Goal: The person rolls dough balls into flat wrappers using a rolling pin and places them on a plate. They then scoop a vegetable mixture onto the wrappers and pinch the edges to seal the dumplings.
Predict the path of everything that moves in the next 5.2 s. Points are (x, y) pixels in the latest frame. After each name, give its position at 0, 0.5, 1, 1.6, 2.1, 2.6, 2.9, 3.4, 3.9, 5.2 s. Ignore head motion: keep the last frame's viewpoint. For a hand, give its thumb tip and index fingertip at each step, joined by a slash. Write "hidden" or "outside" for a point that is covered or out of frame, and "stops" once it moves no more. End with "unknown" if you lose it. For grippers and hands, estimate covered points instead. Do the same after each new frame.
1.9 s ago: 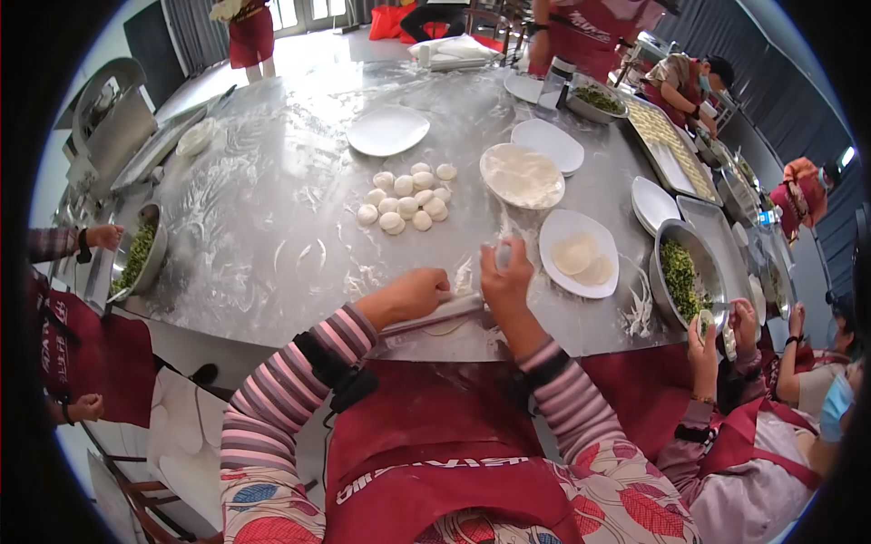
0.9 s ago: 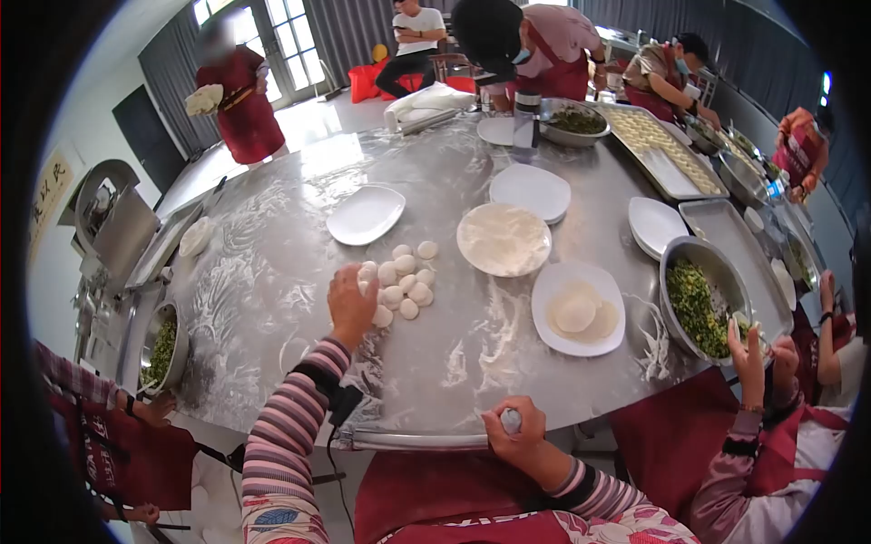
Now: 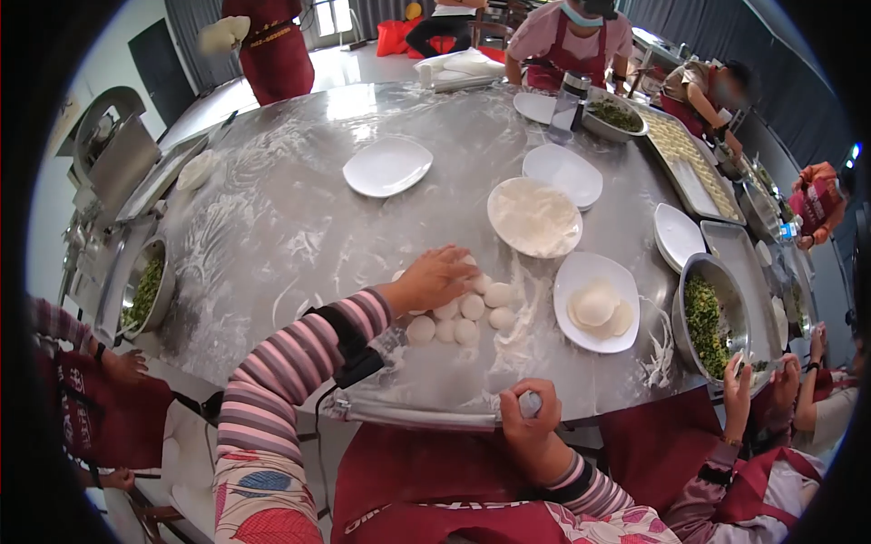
metal rolling pin with handle: (425, 415) (430, 430) (437, 412) (438, 425) (437, 432) (436, 432) (435, 418) (436, 430) stops
round piece of dough: hidden (417, 351) (447, 377) (445, 389) (452, 392) (454, 395) (460, 386) (455, 392) stops
left hand: (465, 287)/(475, 269) (430, 347)/(420, 331) (452, 379)/(448, 373) (444, 382)/(441, 374) (440, 382)/(440, 375) (445, 389)/(443, 381) (452, 386)/(448, 381) (447, 388)/(441, 379) (447, 386)/(443, 375) (446, 380)/(446, 374)
right hand: (501, 392)/(521, 387) (505, 395)/(525, 393) (499, 349)/(516, 348) (504, 375)/(523, 374) (506, 379)/(525, 376) (505, 384)/(525, 378) (502, 364)/(522, 359) (506, 375)/(524, 372) (507, 389)/(524, 387) (506, 385)/(524, 382)

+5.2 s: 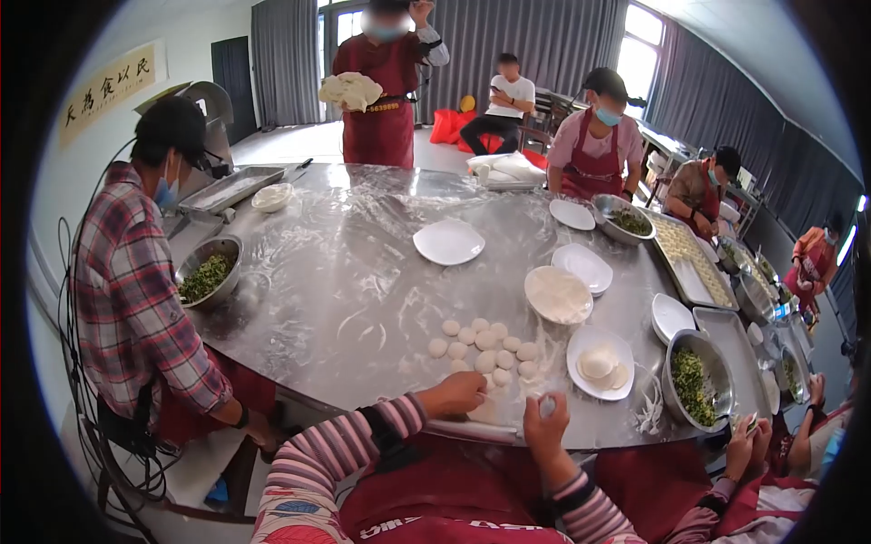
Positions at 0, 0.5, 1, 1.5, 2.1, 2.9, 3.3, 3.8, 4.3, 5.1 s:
metal rolling pin with handle: (471, 430) (467, 432) (471, 432) (473, 430) (473, 410) (473, 431) (476, 433) (481, 431) (475, 429) (476, 426)
round piece of dough: (483, 408) (479, 403) (484, 409) (488, 411) (495, 400) (484, 412) (482, 410) (488, 380) (475, 379) (477, 362)
left hand: (482, 398)/(481, 396) (477, 394)/(475, 390) (480, 398)/(479, 394) (485, 404)/(482, 399) (491, 395)/(488, 393) (481, 409)/(479, 404) (479, 398)/(481, 397) (488, 380)/(497, 373) (466, 369)/(472, 369) (490, 351)/(497, 350)
right hand: (531, 398)/(544, 396) (530, 404)/(544, 401) (530, 402)/(542, 400) (530, 392)/(544, 390) (528, 363)/(540, 361) (531, 400)/(545, 397) (531, 406)/(545, 404) (534, 405)/(543, 405) (536, 402)/(545, 405) (528, 408)/(544, 405)

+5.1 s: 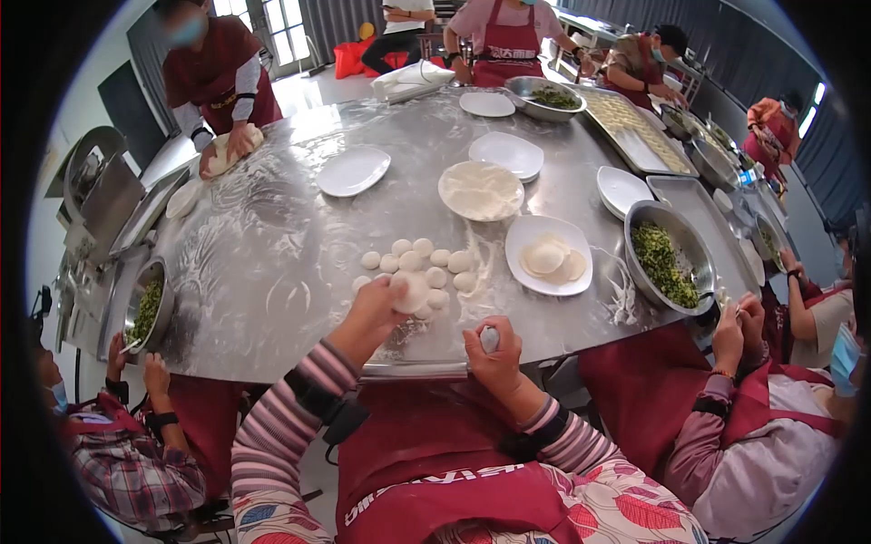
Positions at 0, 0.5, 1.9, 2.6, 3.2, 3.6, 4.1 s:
metal rolling pin with handle: (412, 370) (416, 376) (414, 341) (408, 358) (409, 361) stops
round piece of dough: (408, 291) (578, 265) stops
round piece of dough: hidden (418, 307) (413, 326) (405, 313) (405, 313) (401, 324) hidden
left hand: (407, 279)/(418, 274) (425, 308)/(417, 300) (422, 318)/(418, 317) (446, 203)/(449, 200) (431, 266)/(434, 264) (408, 322)/(407, 307) (410, 318)/(418, 313)
right hand: (466, 333)/(483, 326) (468, 337)/(484, 333) (449, 271)/(462, 266) (464, 323)/(480, 315) (465, 329)/(480, 320) (466, 325)/(482, 320) (460, 310)/(473, 306)

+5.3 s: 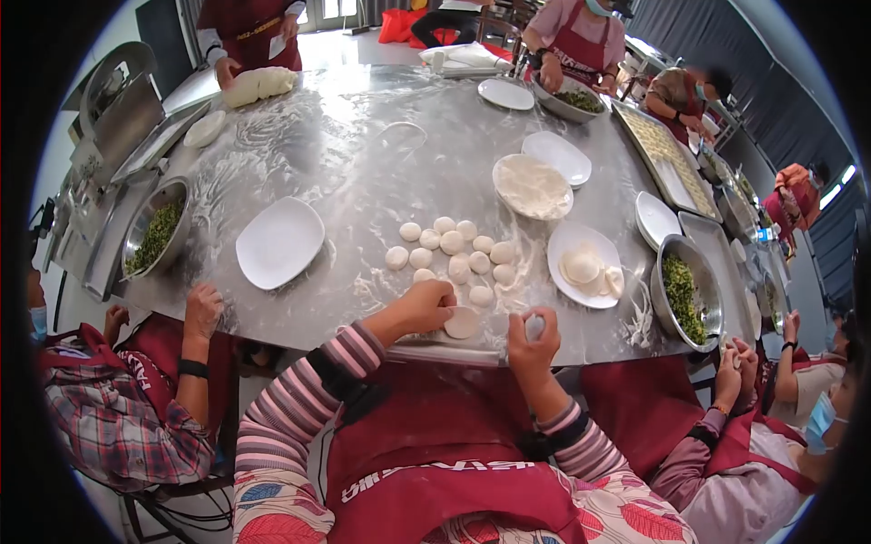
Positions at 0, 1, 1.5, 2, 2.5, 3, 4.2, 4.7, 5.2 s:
metal rolling pin with handle: (444, 354) (454, 326) (455, 327) (453, 348) (424, 356) (432, 358) (464, 351) (464, 336) (458, 335)
round piece of dough: (461, 322) (465, 310) (470, 308) (473, 312) (321, 238) stops
round piece of dough: hidden hidden hidden hidden hidden hidden (467, 325) (471, 312) (473, 307)
left hand: (454, 311)/(450, 306) (460, 304)/(454, 300) (462, 300)/(461, 295) (457, 318)/(453, 311) (280, 276)/(261, 262) (339, 307)/(337, 301) (451, 322)/(455, 321) (461, 311)/(456, 314) (460, 310)/(458, 308)
right hand: (512, 314)/(529, 311) (507, 266)/(522, 264) (507, 264)/(521, 261) (515, 292)/(529, 289) (523, 321)/(534, 321) (525, 318)/(536, 320) (522, 305)/(534, 303) (515, 285)/(529, 282) (508, 279)/(522, 275)

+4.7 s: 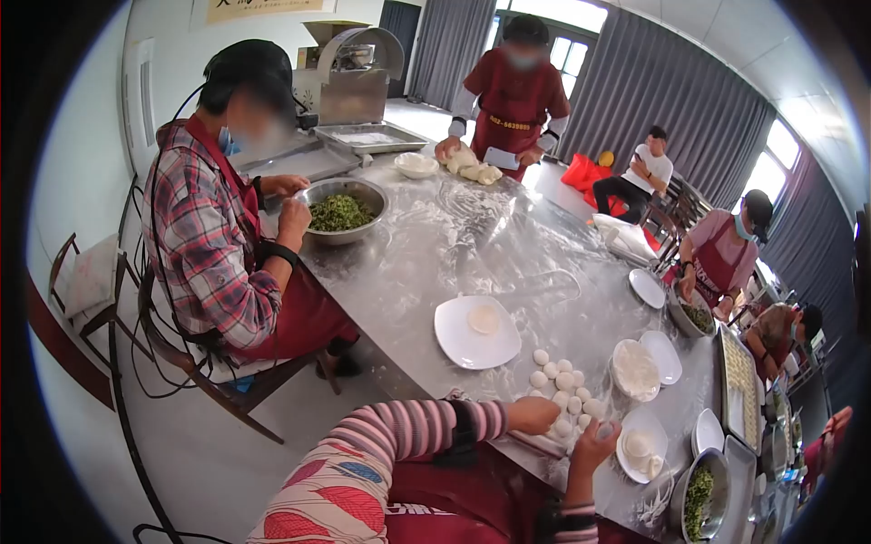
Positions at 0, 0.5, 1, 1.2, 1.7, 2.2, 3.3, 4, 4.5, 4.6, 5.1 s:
metal rolling pin with handle: (539, 443) (537, 440) (529, 451) (535, 442) (543, 432) (543, 436) (531, 448) (515, 435) (527, 451) (536, 440) (542, 430)
round piece of dough: (557, 428) (559, 427) (544, 437) (557, 435) (551, 431) (555, 433) (538, 438) (491, 343) stops
round piece of dough: hidden hidden hidden hidden hidden hidden hidden (573, 423) (555, 434) (555, 431) (562, 428)
left hand: (549, 425)/(543, 426) (547, 425)/(545, 424) (544, 428)/(541, 428) (547, 430)/(545, 426) (552, 420)/(551, 416) (556, 425)/(556, 421) (542, 424)/(542, 421) (519, 329)/(521, 323) (552, 434)/(554, 422) (550, 428)/(550, 418) (558, 423)/(554, 420)
right hand: (597, 425)/(606, 428) (596, 418)/(605, 420) (592, 438)/(601, 441) (597, 422)/(608, 422) (600, 408)/(610, 411) (597, 412)/(610, 414) (589, 440)/(599, 445) (591, 437)/(602, 440) (583, 444)/(595, 446) (596, 428)/(608, 429) (599, 408)/(609, 409)

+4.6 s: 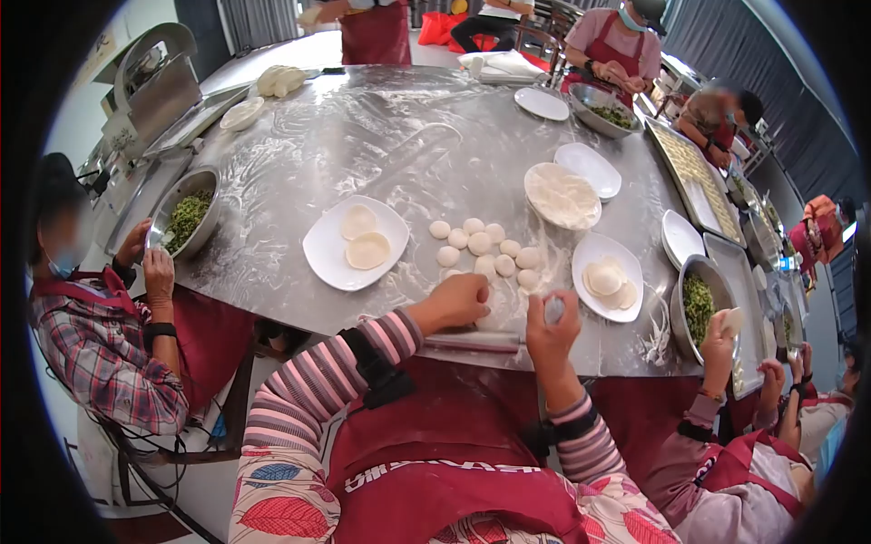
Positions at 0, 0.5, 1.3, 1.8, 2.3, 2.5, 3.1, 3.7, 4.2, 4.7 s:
metal rolling pin with handle: (467, 341) (474, 322) (469, 333) (466, 345) (475, 322) (469, 343) (475, 326) (467, 329) (444, 345) (463, 346)
round piece of dough: (487, 318) (495, 310) (493, 314) (493, 319) (497, 304) (489, 316) (495, 311) (493, 308) (420, 268) (351, 231)
round piece of dough: hidden hidden hidden hidden hidden (453, 276) (453, 276) (453, 276) (453, 276) (472, 310)
left hand: (485, 312)/(480, 300) (492, 302)/(486, 299) (490, 304)/(486, 300) (488, 311)/(483, 307) (487, 300)/(483, 296) (485, 307)/(482, 303) (486, 305)/(486, 299) (484, 304)/(476, 302) (400, 243)/(397, 228) (470, 305)/(466, 293)
right hand: (534, 296)/(550, 294) (529, 266)/(543, 264) (535, 282)/(548, 280) (533, 299)/(549, 297) (532, 265)/(545, 263) (533, 298)/(548, 296) (530, 273)/(546, 272) (532, 273)/(545, 271) (533, 304)/(548, 303) (536, 299)/(546, 303)

